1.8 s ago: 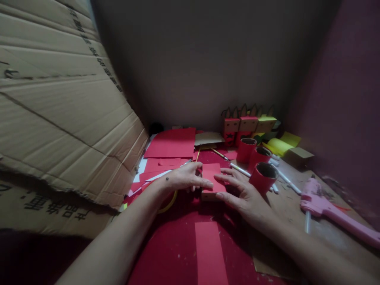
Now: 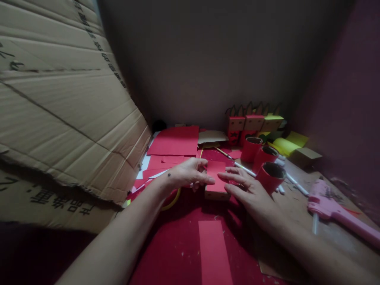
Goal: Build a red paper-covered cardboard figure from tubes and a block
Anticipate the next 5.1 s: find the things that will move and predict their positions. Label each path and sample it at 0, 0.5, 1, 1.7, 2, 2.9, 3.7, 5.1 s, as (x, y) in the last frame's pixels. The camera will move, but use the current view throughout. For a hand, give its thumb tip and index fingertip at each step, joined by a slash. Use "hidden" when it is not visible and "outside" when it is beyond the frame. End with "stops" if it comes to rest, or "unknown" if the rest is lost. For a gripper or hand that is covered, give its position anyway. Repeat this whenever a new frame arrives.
left hand: (221, 183)/(210, 173) (213, 171)/(213, 175) (222, 181)/(211, 178) (222, 188)/(208, 180) (222, 189)/(208, 180) (219, 185)/(209, 180) unknown
right hand: (225, 184)/(218, 176) (224, 184)/(217, 175) (223, 185)/(217, 175) (225, 185)/(220, 176) (225, 186)/(220, 176) (221, 194)/(218, 177) (221, 191)/(218, 177) (221, 193)/(227, 158)

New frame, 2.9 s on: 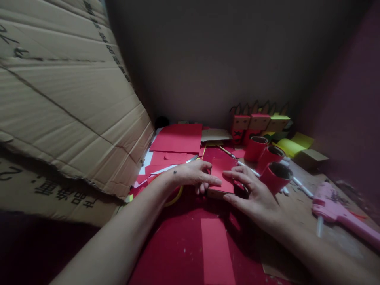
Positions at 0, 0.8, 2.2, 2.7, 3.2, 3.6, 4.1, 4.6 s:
right hand: (225, 192)/(222, 175) (225, 190)/(222, 176) (225, 192)/(232, 157) (227, 191)/(229, 160) stops

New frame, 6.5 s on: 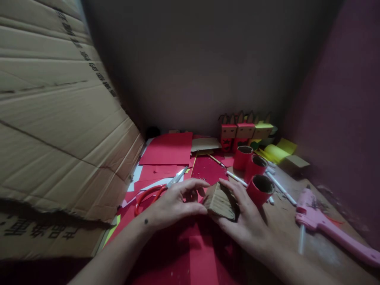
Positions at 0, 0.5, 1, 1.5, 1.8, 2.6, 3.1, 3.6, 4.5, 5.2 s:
small cardboard block: (219, 203) (221, 206) (221, 205) (224, 205) (224, 205) (222, 207) (222, 208) (223, 207) (222, 210) (217, 205)
small red paper piece: (194, 195) (194, 195) (194, 195) (194, 195) (194, 195) hidden hidden hidden (138, 186) (138, 186)
large red paper sheet: (167, 150) (167, 150) (167, 150) (167, 150) (167, 150) (167, 150) (167, 150) (172, 149) (162, 121) (182, 118)
left hand: (207, 209)/(210, 187) (216, 225)/(217, 189) (214, 222)/(216, 189) (194, 182)/(194, 174) (182, 194)/(189, 192) (158, 170)/(163, 167) (160, 183)/(159, 183) (167, 164)/(165, 157) (145, 120)/(147, 121) (169, 129)/(171, 129)
right hand: (221, 213)/(219, 183) (218, 219)/(224, 181) (212, 222)/(222, 178) (224, 206)/(223, 179) (230, 199)/(226, 176) (228, 199)/(220, 182) (228, 200)/(221, 184) (228, 200)/(219, 184) (227, 208)/(217, 188) (220, 219)/(217, 184)

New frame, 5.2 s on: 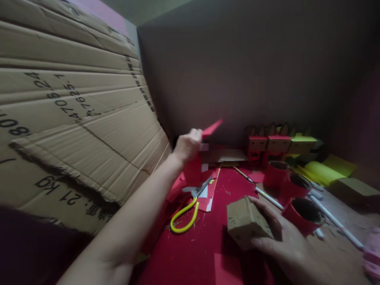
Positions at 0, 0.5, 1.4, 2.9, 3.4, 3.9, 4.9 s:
small cardboard block: (247, 223) (244, 219) (242, 223) (242, 241) stops
large red paper sheet: (210, 130) (216, 157) stops
medium red paper sheet: (192, 171) (191, 173) (227, 165) (227, 202) (226, 204) stops
left hand: (197, 139)/(198, 138) (182, 160)/(179, 156) (204, 149)/(200, 154) (208, 181)/(199, 185) (208, 183)/(203, 186) (207, 182)/(200, 186) (207, 184)/(200, 186)
right hand: (252, 240)/(247, 200) (246, 235)/(246, 199) (248, 245)/(244, 199) (246, 245)/(239, 203) (244, 243)/(240, 200) (265, 250)/(243, 198) (249, 222)/(240, 200)

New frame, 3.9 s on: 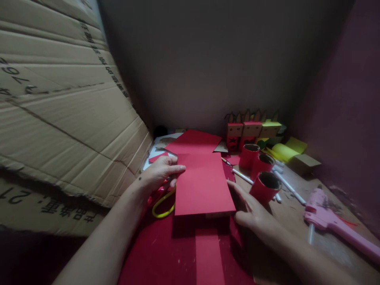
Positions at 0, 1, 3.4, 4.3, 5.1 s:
small cardboard block: (217, 215) (216, 216) (224, 214) (226, 214) (247, 218)
medium red paper sheet: (204, 184) (202, 185) (171, 161) stops
pink hot glue gun: (330, 221) (330, 221) (291, 250) (319, 263) (340, 245)
left hand: (187, 168)/(180, 172) (187, 169)/(180, 172) (210, 222)/(223, 197) (209, 218)/(222, 195) (245, 263)/(235, 199)
right hand: (236, 218)/(220, 178) (224, 197)/(217, 181) (251, 237)/(232, 212) (291, 265)/(272, 213) unknown

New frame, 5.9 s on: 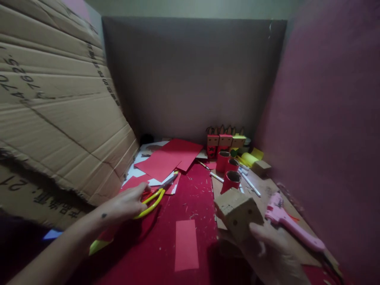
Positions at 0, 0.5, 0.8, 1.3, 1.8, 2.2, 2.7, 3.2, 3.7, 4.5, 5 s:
small cardboard block: (239, 214) (225, 193) (217, 187) (214, 186) (211, 187) (206, 190) (204, 192) (201, 194) (200, 195) (197, 198) (198, 198)
red and yellow scissors: (154, 196) (150, 213) (181, 209) (182, 210) (178, 213) (174, 217) (171, 221) (168, 222) (170, 224) stops
left hand: (152, 206)/(151, 199) (162, 226)/(159, 220) (173, 220)/(174, 215) (172, 224)/(174, 225) (170, 228)/(171, 229) (161, 236)/(165, 235) (162, 237)/(163, 237) (159, 238)/(159, 236) (157, 246)/(161, 240) (164, 238)/(165, 237) (161, 243)/(166, 243)
right hand: (251, 225)/(240, 195) (238, 190)/(232, 174) (229, 183)/(224, 169) (223, 184)/(222, 169) (220, 187)/(218, 170) (215, 188)/(212, 173) (210, 190)/(211, 176) (210, 193)/(209, 178) (208, 195)/(207, 179) stops

